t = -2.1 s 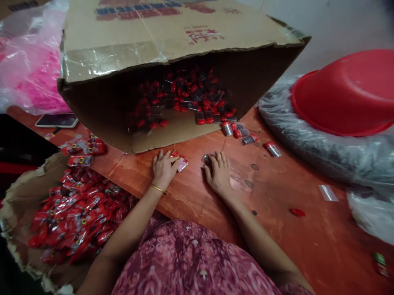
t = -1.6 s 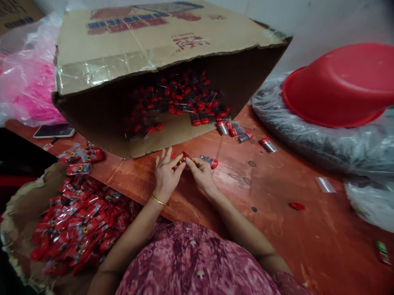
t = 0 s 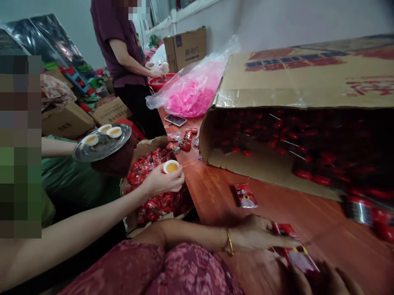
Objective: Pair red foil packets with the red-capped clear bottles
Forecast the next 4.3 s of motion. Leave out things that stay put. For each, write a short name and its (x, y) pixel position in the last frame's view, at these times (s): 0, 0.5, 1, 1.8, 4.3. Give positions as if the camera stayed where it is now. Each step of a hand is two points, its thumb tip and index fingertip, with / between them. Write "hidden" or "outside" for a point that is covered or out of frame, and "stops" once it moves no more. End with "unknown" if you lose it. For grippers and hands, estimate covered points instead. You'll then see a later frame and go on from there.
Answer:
red foil packet: (294, 248) (307, 267) (279, 235) (266, 236) (274, 202)
red-capped clear bottle: hidden hidden hidden (286, 277) (290, 234)
left hand: (294, 241)/(286, 238) (312, 263)/(312, 266) (306, 244)/(290, 243) (289, 251)/(277, 246) (303, 232)/(285, 223)

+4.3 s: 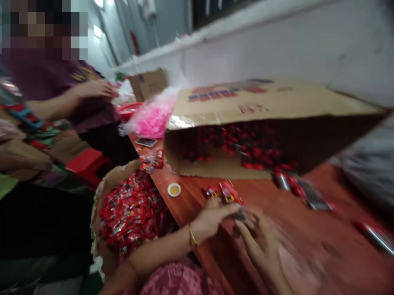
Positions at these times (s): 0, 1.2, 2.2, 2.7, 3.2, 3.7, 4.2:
red foil packet: hidden (216, 196) (220, 196) (217, 194) (234, 206) (222, 206) (224, 208)
red-capped clear bottle: hidden (276, 185) (257, 212) (256, 209) (256, 213) (254, 204) (244, 225)
red-capped clear bottle: (283, 180) (293, 185) (278, 189) stops
left hand: (242, 207)/(237, 207) (128, 206)/(123, 208) (222, 205)/(219, 199) (216, 193)/(217, 188) (227, 207)/(229, 206) (223, 200)/(221, 203) (220, 200)/(219, 206)
right hand: (235, 221)/(241, 213) (278, 194)/(281, 187) (257, 223)/(260, 214) (243, 213)/(240, 208) (234, 205)/(231, 214) (242, 208)/(239, 210) (254, 228)/(244, 225)

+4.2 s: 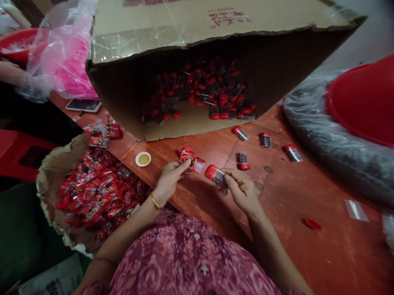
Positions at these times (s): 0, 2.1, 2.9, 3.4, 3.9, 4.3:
right hand: (224, 174)/(215, 174) (241, 163)/(244, 159) unknown

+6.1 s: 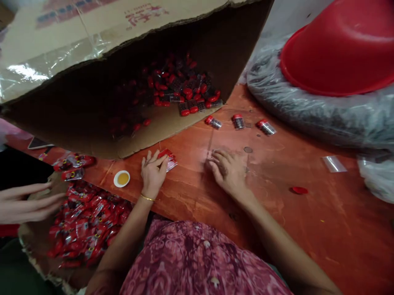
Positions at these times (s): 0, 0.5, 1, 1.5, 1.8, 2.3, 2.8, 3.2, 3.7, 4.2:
red-capped clear bottle: (211, 157) (224, 155) (224, 155) (224, 164) (224, 164) (209, 181) (209, 178) (201, 174) (196, 168) (195, 168)
red foil packet: (168, 160) (190, 160) (190, 161) (188, 155) (187, 155) (195, 162) (196, 163) (190, 162) (185, 154) (183, 157)
left hand: (167, 159)/(168, 155) (185, 164)/(181, 155) (194, 164)/(190, 166) (191, 156)/(186, 160) (188, 156)/(185, 160) (197, 162)/(195, 171) (206, 170)/(203, 169) (204, 166)/(202, 174) (200, 160)/(198, 165) (197, 158)/(199, 162)
right hand: (209, 162)/(210, 155) (194, 159)/(193, 167) (203, 159)/(198, 167) (217, 175)/(227, 159) (224, 167)/(225, 159) (212, 178)/(206, 179) (214, 174)/(211, 173) (207, 171)/(207, 172) (207, 173)/(207, 171) (203, 173)/(205, 172)

